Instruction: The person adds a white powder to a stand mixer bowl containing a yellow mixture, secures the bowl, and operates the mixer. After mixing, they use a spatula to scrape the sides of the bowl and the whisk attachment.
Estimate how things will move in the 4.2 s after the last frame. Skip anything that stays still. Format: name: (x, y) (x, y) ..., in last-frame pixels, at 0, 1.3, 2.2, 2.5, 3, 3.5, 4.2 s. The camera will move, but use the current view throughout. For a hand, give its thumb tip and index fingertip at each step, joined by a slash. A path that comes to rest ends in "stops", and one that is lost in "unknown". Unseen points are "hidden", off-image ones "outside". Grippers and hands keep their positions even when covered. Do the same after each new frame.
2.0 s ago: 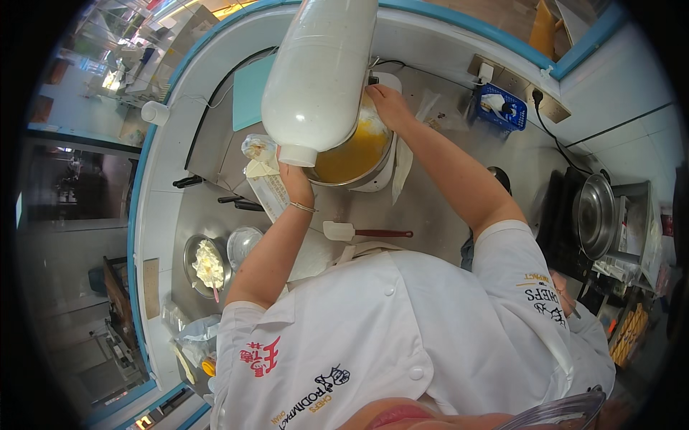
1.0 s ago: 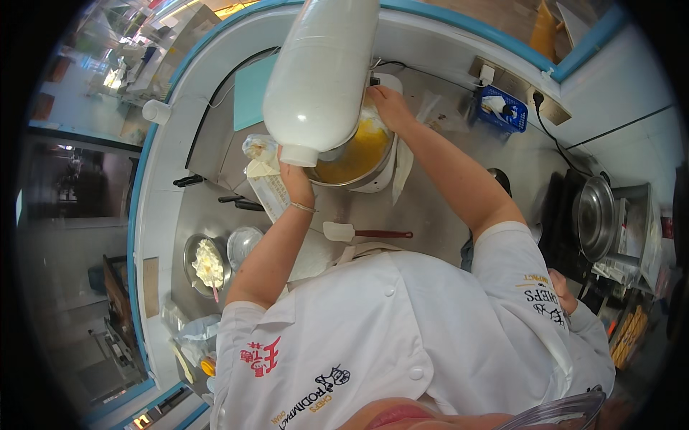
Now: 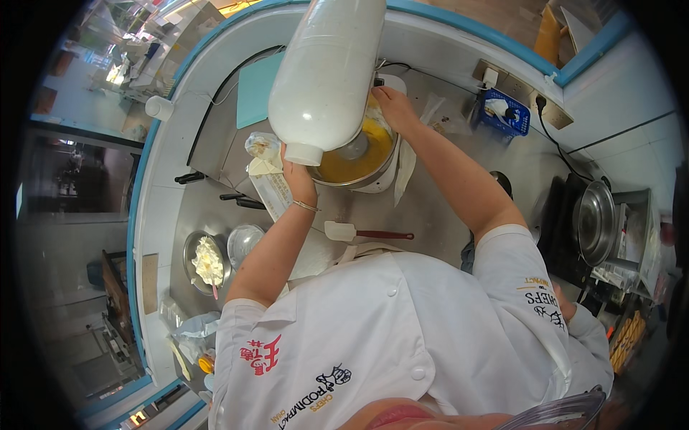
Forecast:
stainless steel mixer bowl: (354, 150) (340, 147) (351, 151) (355, 151) (345, 148) (343, 148) (353, 149)
left hand: (300, 151)/(289, 139) (294, 160)/(293, 153) (298, 155)/(300, 149) (300, 159)/(296, 149) (293, 158)/(293, 151) (295, 155)/(295, 151) (301, 159)/(294, 145)

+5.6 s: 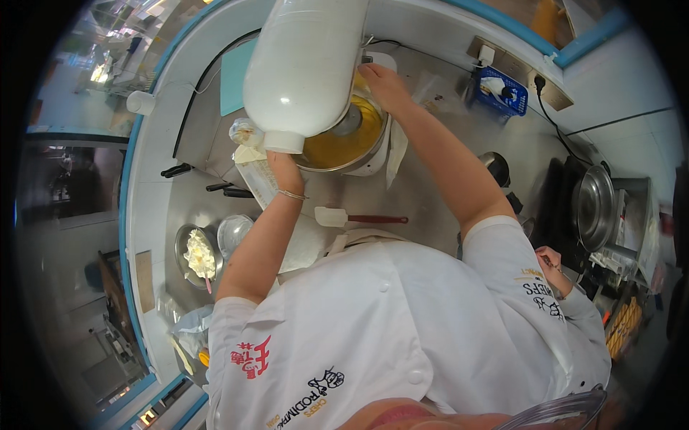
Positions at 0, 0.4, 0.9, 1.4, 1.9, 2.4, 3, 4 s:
stainless steel mixer bowl: (342, 133) (342, 134) (344, 133) (342, 134) (343, 134) (343, 133) (343, 132) (321, 133)
left hand: (286, 143)/(282, 132) (287, 143)/(285, 134) (286, 142)/(284, 134) (287, 142)/(285, 133) (285, 139)/(283, 131) (284, 139)/(283, 129) (284, 132)/(283, 122) (277, 129)/(278, 105)
right hand: (362, 69)/(361, 69) (363, 69)/(361, 69) (364, 68)/(362, 68) (363, 68)/(362, 67) (364, 68)/(362, 67) (364, 67)/(362, 67) (364, 70)/(362, 69) (371, 86)/(365, 79)

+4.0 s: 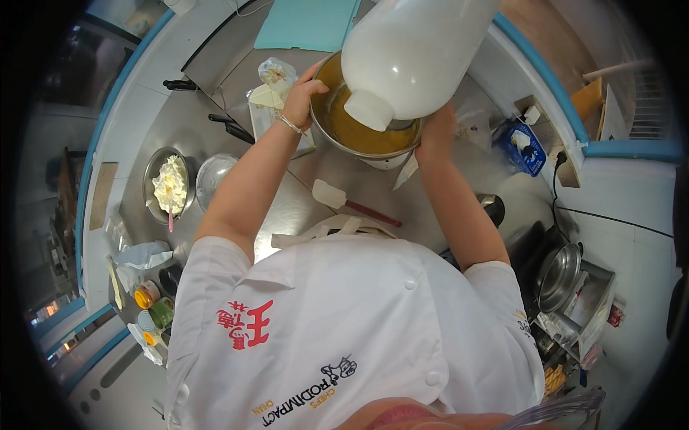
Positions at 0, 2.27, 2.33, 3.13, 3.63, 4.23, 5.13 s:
stainless steel mixer bowl: (366, 112) (371, 109) (369, 110) (370, 110) (380, 116) (378, 126) (387, 124)
left hand: (324, 86)/(333, 63) (322, 67)/(329, 57) (322, 67)/(328, 57) (323, 68)/(331, 57) (332, 81)/(337, 64) (329, 92)/(333, 72) (332, 84)/(337, 72)
right hand: (439, 93)/(432, 83) (436, 79)/(427, 73) (434, 78)/(429, 73) (443, 82)/(429, 75) (448, 92)/(440, 83) (445, 106)/(440, 92) (446, 110)/(445, 94)

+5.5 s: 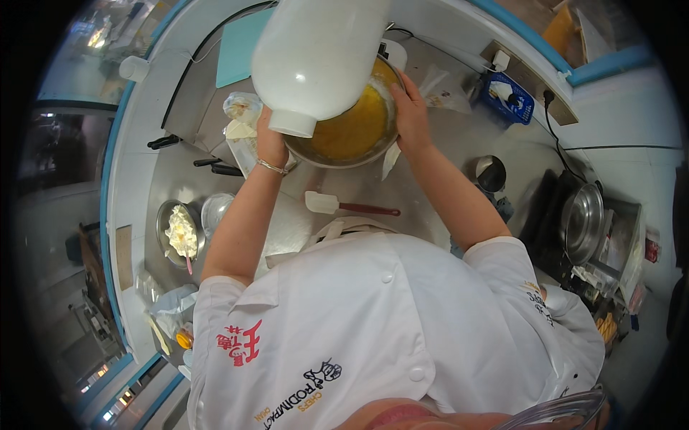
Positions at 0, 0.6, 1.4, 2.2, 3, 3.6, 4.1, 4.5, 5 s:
stainless steel mixer bowl: (343, 119) (330, 114) (326, 111) (337, 116) (341, 121) (348, 119) (346, 119) (338, 115) (331, 116)

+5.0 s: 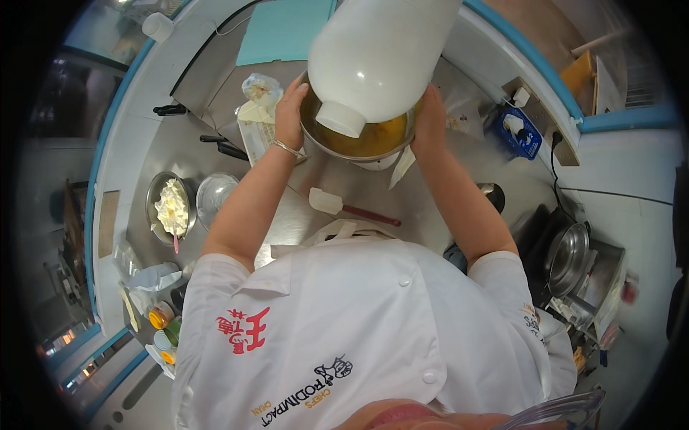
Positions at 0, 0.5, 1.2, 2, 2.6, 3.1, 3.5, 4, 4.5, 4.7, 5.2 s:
stainless steel mixer bowl: (358, 118) (350, 116) (345, 110) (375, 123) (373, 126) (371, 126) (371, 126) (372, 127) (358, 116) stops
left hand: (308, 90)/(313, 73) (302, 82)/(313, 69) (300, 82)/(309, 70) (319, 88)/(323, 73) (315, 92)/(319, 78) (313, 94)/(317, 81) (311, 96)/(313, 84) (310, 97)/(312, 86) (307, 81)/(313, 72) (295, 78)/(303, 71) (305, 81)/(308, 70)
right hand: (429, 86)/(417, 79) (425, 90)/(417, 81) (420, 88)/(415, 82) (434, 99)/(432, 88) (432, 98)/(428, 85) (431, 98)/(428, 83) (431, 99)/(426, 85) (432, 100)/(427, 87) (420, 77)/(414, 71) (411, 71)/(403, 65) (417, 76)/(410, 70)

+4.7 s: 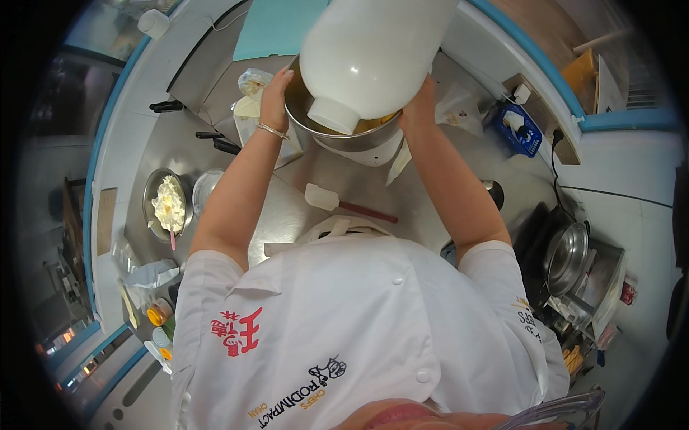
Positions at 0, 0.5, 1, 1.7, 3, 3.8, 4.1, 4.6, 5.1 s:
stainless steel mixer bowl: (344, 107) (349, 109) (362, 117) (368, 117) (365, 118) (366, 119) (364, 120) (367, 119) (359, 117)
left hand: (289, 73)/(298, 65) (299, 76)/(303, 65) (304, 88)/(312, 77) (303, 105)/(300, 92) (297, 120)/(307, 107) (294, 118)/(303, 106) (297, 121)/(306, 112) (296, 109)/(296, 102) (295, 90)/(304, 79)
right hand: (408, 64)/(400, 59) (414, 70)/(408, 64) (423, 89)/(419, 76) (411, 67)/(404, 59) (410, 66)/(403, 58) (408, 66)/(400, 58) (408, 65)/(401, 58) (414, 71)/(406, 60) (424, 97)/(420, 83)

